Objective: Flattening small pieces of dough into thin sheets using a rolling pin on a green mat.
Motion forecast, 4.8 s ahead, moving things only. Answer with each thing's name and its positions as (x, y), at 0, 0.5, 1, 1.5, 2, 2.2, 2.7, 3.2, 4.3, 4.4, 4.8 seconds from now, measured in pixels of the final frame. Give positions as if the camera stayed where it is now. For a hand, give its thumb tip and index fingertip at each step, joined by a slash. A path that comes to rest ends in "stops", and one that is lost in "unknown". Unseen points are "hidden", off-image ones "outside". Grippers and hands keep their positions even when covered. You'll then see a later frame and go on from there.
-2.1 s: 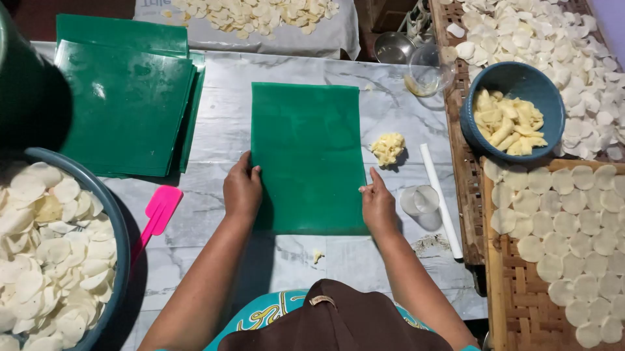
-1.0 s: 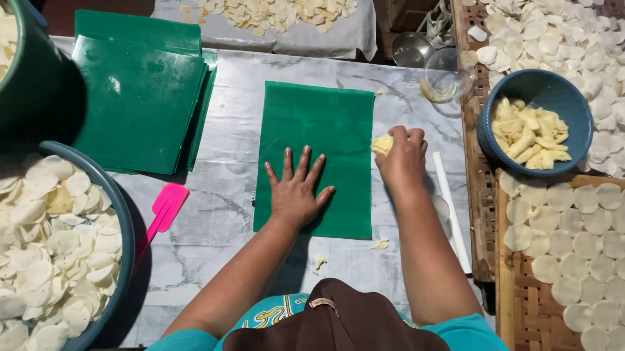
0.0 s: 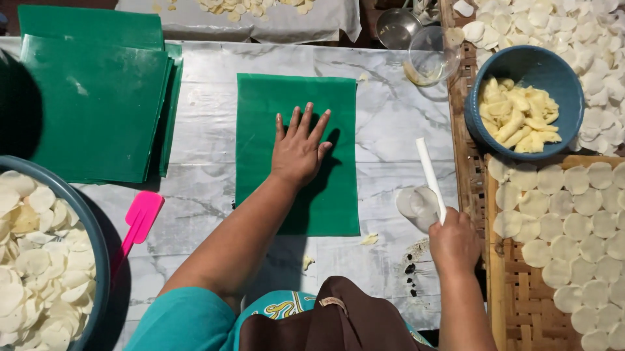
white rolling pin: (436, 195) (337, 146) (311, 135) (310, 137) (310, 137) (306, 124) (306, 144) (305, 158) (310, 141) (308, 143) (309, 170)
large piece of yellow dough: (298, 150) (298, 150) (301, 146) (302, 141) (302, 140) (301, 137) (303, 146) (300, 147) (304, 136) (305, 137) (306, 142)
left hand: (330, 143)/(328, 113) (264, 99)/(255, 63) (272, 108)/(262, 84) (280, 105)/(266, 78) (280, 113)/(270, 84) (276, 92)/(264, 63) (277, 128)/(267, 103) (278, 160)/(267, 132) (265, 102)/(254, 63) (274, 89)/(261, 54) (283, 168)/(275, 139)
right hand: (438, 224)/(446, 212) (372, 168)/(365, 142) (324, 118)/(341, 130) (319, 111)/(337, 87) (319, 135)/(337, 121) (320, 98)/(341, 75) (322, 133)/(339, 110) (319, 167)/(337, 139) (341, 110)/(351, 93) (336, 101)/(351, 83) (329, 174)/(340, 147)

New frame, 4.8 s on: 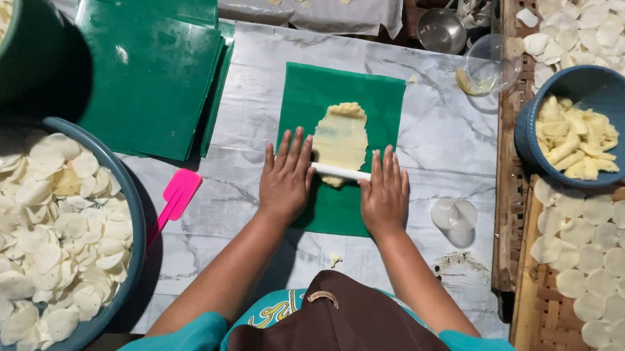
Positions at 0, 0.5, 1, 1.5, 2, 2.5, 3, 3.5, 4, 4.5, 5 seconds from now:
white rolling pin: (340, 173) (339, 176) (340, 151) (341, 131) (337, 143) (339, 148) (338, 178) (339, 155) (339, 171) (342, 195) (343, 193)
left hand: (314, 168)/(310, 138) (314, 168)/(306, 141) (311, 121)/(301, 90) (317, 89)/(308, 63) (308, 127)/(304, 95) (312, 107)/(305, 77) (307, 176)/(305, 146) (313, 131)/(305, 104) (307, 131)/(303, 103) (312, 183)/(307, 155) (310, 160)/(303, 133)
right hand: (361, 179)/(376, 153) (360, 175)/(379, 150) (362, 136)/(378, 112) (357, 98)/(376, 77) (360, 138)/(372, 114) (362, 116)/(375, 94) (360, 184)/(375, 158) (359, 142)/(370, 118) (368, 142)/(378, 119) (366, 200)/(379, 173) (364, 187)/(378, 196)

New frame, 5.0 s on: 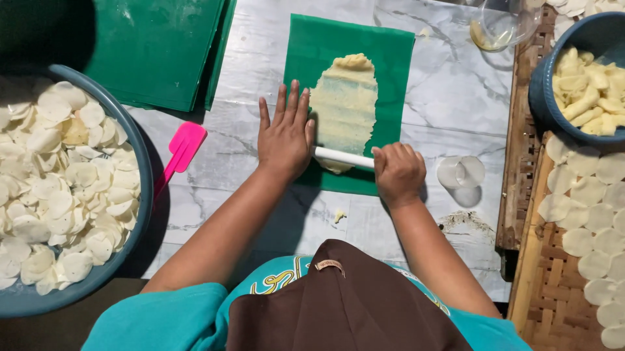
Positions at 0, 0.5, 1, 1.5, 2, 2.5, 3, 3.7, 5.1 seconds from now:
white rolling pin: (348, 158) (348, 146) (342, 171) (344, 169) (357, 108) (364, 80) (362, 55) (365, 49) (360, 49)
large piece of yellow dough: (344, 112) (346, 107) (346, 111) (346, 131) (342, 127) (343, 119) (344, 114) (343, 116) (341, 104)
left hand: (314, 122)/(307, 92) (313, 97)/(304, 66) (310, 154)/(303, 122) (294, 166)/(305, 155) (329, 68)/(313, 46) (327, 65)/(315, 33) (328, 17)/outside (331, 34)/(323, 3) (325, 2)/outside
right hand: (370, 152)/(385, 163) (379, 115)/(392, 91) (368, 172)/(377, 144) (385, 189)/(380, 167) (379, 73)/(399, 47) (368, 81)/(393, 51) (375, 30)/(405, 1) (379, 63)/(391, 32) (374, 28)/outside

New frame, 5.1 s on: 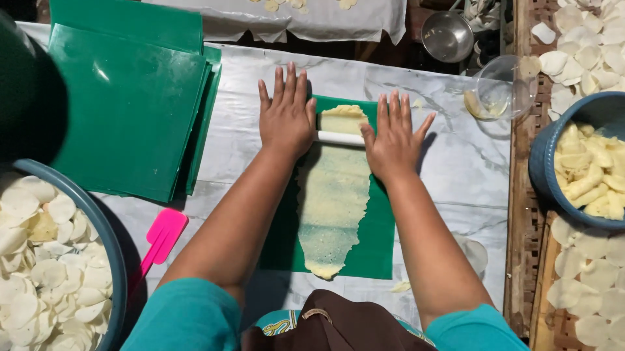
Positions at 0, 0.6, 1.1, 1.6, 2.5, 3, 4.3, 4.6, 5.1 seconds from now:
white rolling pin: (350, 139) (348, 121) (349, 116) (353, 108) (342, 184) (350, 216) (339, 242) (336, 254) (343, 262)
large piece of yellow dough: (334, 191) (338, 191) (338, 188) (341, 187) (337, 175) (346, 193) (343, 201) (344, 194) (349, 190)
left hand: (314, 101)/(303, 71) (311, 102)/(304, 75) (314, 84)/(307, 49) (309, 71)/(299, 40) (304, 164)/(303, 145) (321, 188)/(316, 158) (291, 235)/(294, 229) (295, 248)/(297, 238) (307, 256)/(305, 229)
right hand: (362, 123)/(383, 95) (364, 114)/(384, 90) (363, 89)/(389, 58) (382, 72)/(386, 76) (365, 178)/(380, 188) (371, 200)/(379, 174) (369, 253)/(371, 222) (363, 264)/(365, 242) (362, 272)/(376, 246)

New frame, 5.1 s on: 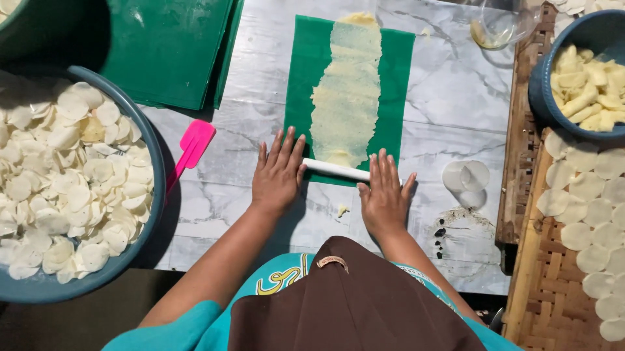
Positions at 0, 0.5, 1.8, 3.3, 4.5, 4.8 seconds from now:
white rolling pin: (340, 171) (339, 154) (364, 207) (392, 211) (392, 215) (401, 212)
left hand: (305, 164)/(303, 137) (308, 139)/(307, 112) (311, 208)/(325, 196) (342, 220)/(352, 204) (359, 222)/(362, 206) (358, 229)/(355, 205)
right hand: (359, 182)/(373, 157) (361, 152)/(375, 127) (405, 220)/(408, 201) outside (377, 125)/(395, 110) (444, 140)/(466, 135)

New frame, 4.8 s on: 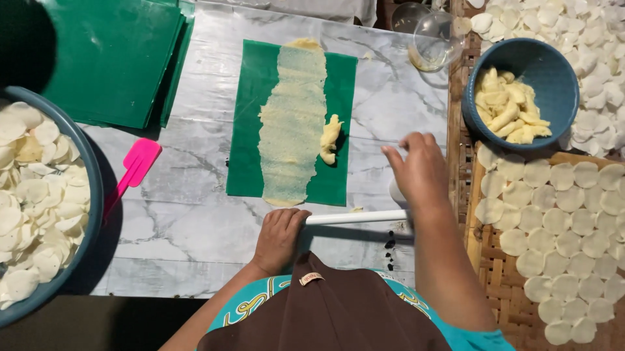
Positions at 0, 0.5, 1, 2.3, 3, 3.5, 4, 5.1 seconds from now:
white rolling pin: (350, 217) (331, 188) (339, 133) (330, 130) (336, 138) (345, 138) (340, 122) (334, 128)
small elongated piece of yellow dough: (330, 138) (330, 138) (338, 137) (337, 131) (334, 131) (334, 132) (333, 127) (332, 117)
small translucent plastic cup: (398, 191) (437, 177) stops
left hand: (310, 234)/(307, 211) (279, 201)/(282, 188) (307, 130)/(313, 121) (327, 164)/(338, 155) (316, 113)/(307, 89) (317, 127)/(311, 98) (318, 89)/(312, 61) (311, 110)/(305, 83)
right hand: (383, 151)/(401, 147) (429, 180)/(441, 159) (362, 144)/(361, 124) (361, 146)/(364, 131) (353, 119)/(371, 102) (362, 151)/(365, 132) (360, 102)/(378, 87) (351, 128)/(375, 104)

